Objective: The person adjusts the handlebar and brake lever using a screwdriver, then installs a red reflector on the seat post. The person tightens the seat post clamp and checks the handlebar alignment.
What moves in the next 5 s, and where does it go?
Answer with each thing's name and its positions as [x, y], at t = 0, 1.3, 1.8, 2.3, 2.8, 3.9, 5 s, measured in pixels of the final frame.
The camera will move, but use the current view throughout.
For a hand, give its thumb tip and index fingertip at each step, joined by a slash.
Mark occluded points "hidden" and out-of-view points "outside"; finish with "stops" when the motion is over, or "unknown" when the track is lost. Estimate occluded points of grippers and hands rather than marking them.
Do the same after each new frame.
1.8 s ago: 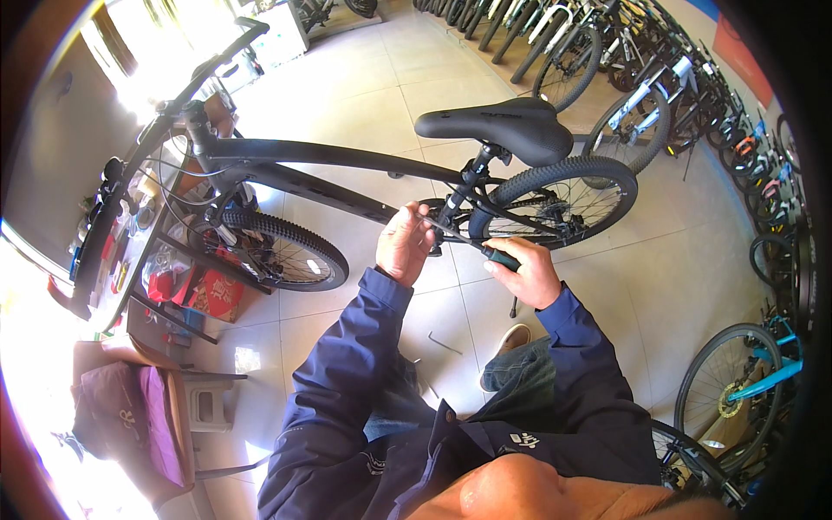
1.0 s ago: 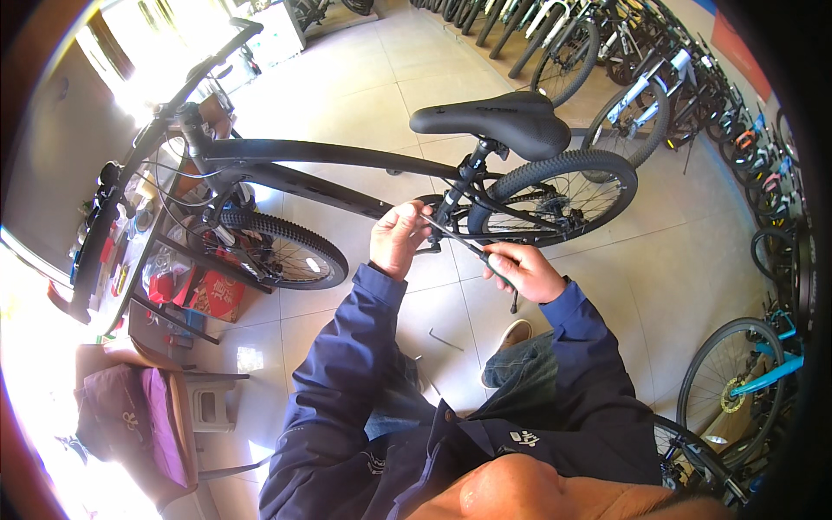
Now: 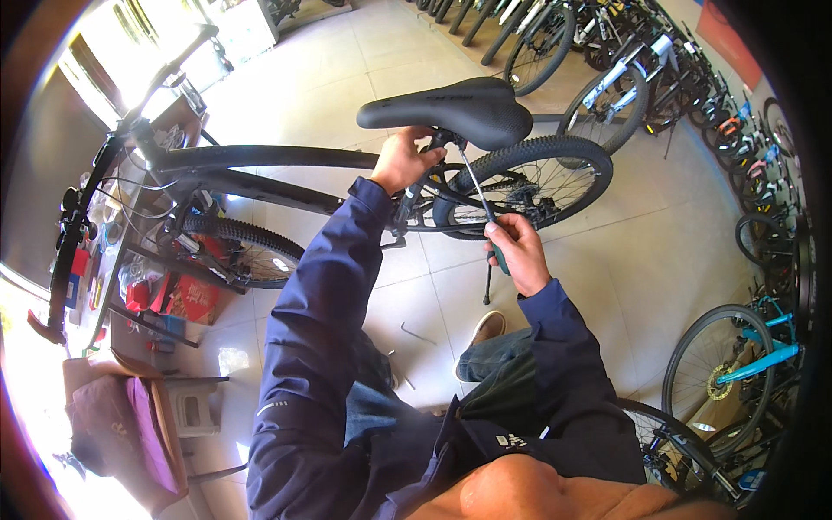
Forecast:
green-handled screwdriver: [490, 217] [471, 213] [476, 214] [481, 204] stops
left hand: [441, 152]/[426, 130] [444, 151]/[446, 142] stops
right hand: [491, 226]/[493, 224] [482, 204]/[464, 217] [479, 213]/[474, 216] [484, 217]/[488, 217] [486, 209]/[493, 216] stops

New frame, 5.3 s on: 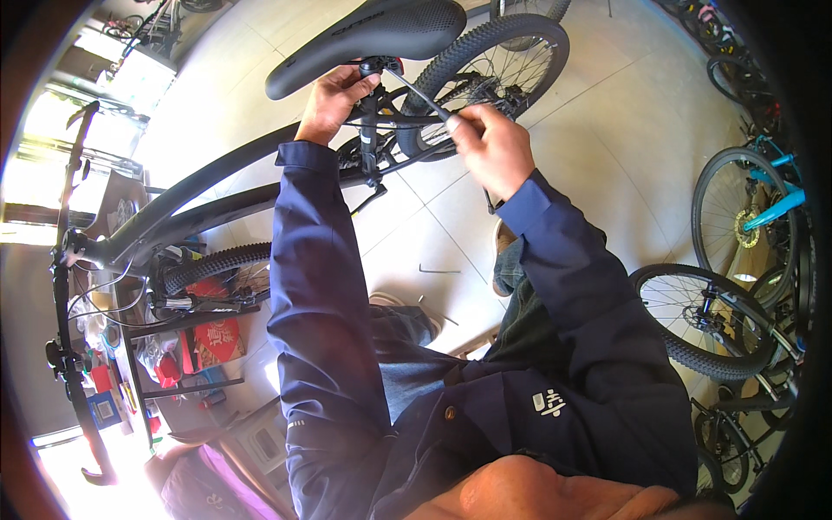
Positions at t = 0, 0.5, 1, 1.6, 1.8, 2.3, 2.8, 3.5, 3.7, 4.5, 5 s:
green-handled screwdriver: [442, 113] [445, 117] [462, 111] [446, 112] [439, 114] [445, 117] [503, 102] [437, 120] [437, 116] [446, 114] [437, 137]
left hand: [376, 80]/[375, 75] [375, 80]/[376, 74] [376, 77]/[381, 68] [340, 83]/[335, 71] [329, 81]/[322, 78] [328, 86]/[325, 79] [372, 73]/[381, 68] [380, 81]/[376, 73] [381, 81]/[377, 75] [381, 85]/[376, 72] [378, 135]/[372, 123]
right hand: [455, 117]/[458, 121] [449, 120]/[455, 134] [433, 126]/[427, 142] [389, 146]/[391, 153] [391, 147]/[393, 153] [383, 152]/[387, 158] [431, 137]/[446, 127] [450, 117]/[436, 127] [438, 136]/[451, 116] [444, 126]/[450, 104] [441, 141]/[438, 130]

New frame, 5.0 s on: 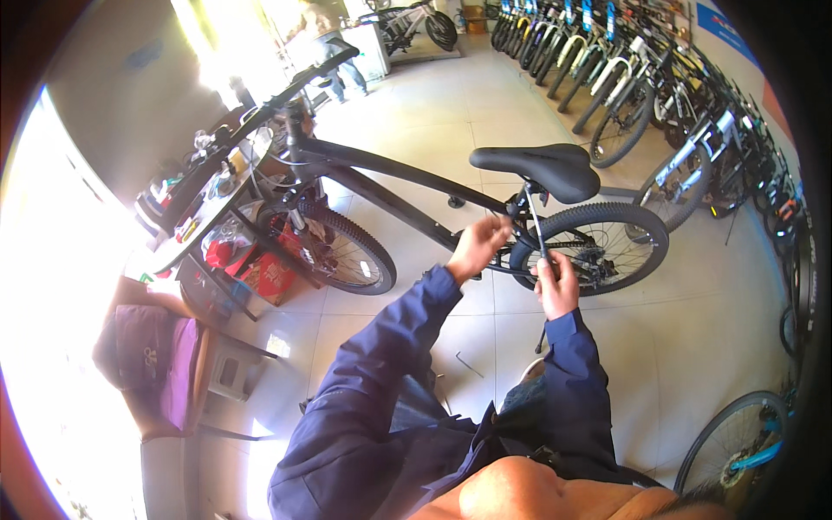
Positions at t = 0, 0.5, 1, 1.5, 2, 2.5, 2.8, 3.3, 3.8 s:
green-handled screwdriver: [542, 247] [371, 306] [348, 414] [359, 418] [358, 390] [376, 376] stops
small black ring: hidden [370, 349] [370, 349] [370, 349] [370, 349] [371, 350] [371, 355] [367, 333] [503, 307]
left hand: [509, 231]/[509, 223] [399, 292]/[405, 281] [376, 426]/[371, 425] [391, 437]/[380, 437] [390, 415]/[378, 414] [384, 371]/[379, 358] [379, 372]/[379, 360] [374, 340]/[366, 340] [502, 330]/[501, 327]
right hand: [542, 260]/[544, 254] [441, 324]/[446, 285] [597, 306]/[598, 297] [596, 310]/[595, 311] [597, 311]/[597, 313] [583, 320]/[583, 323] [574, 320]/[574, 324] [561, 317]/[561, 316] [518, 320]/[523, 320]

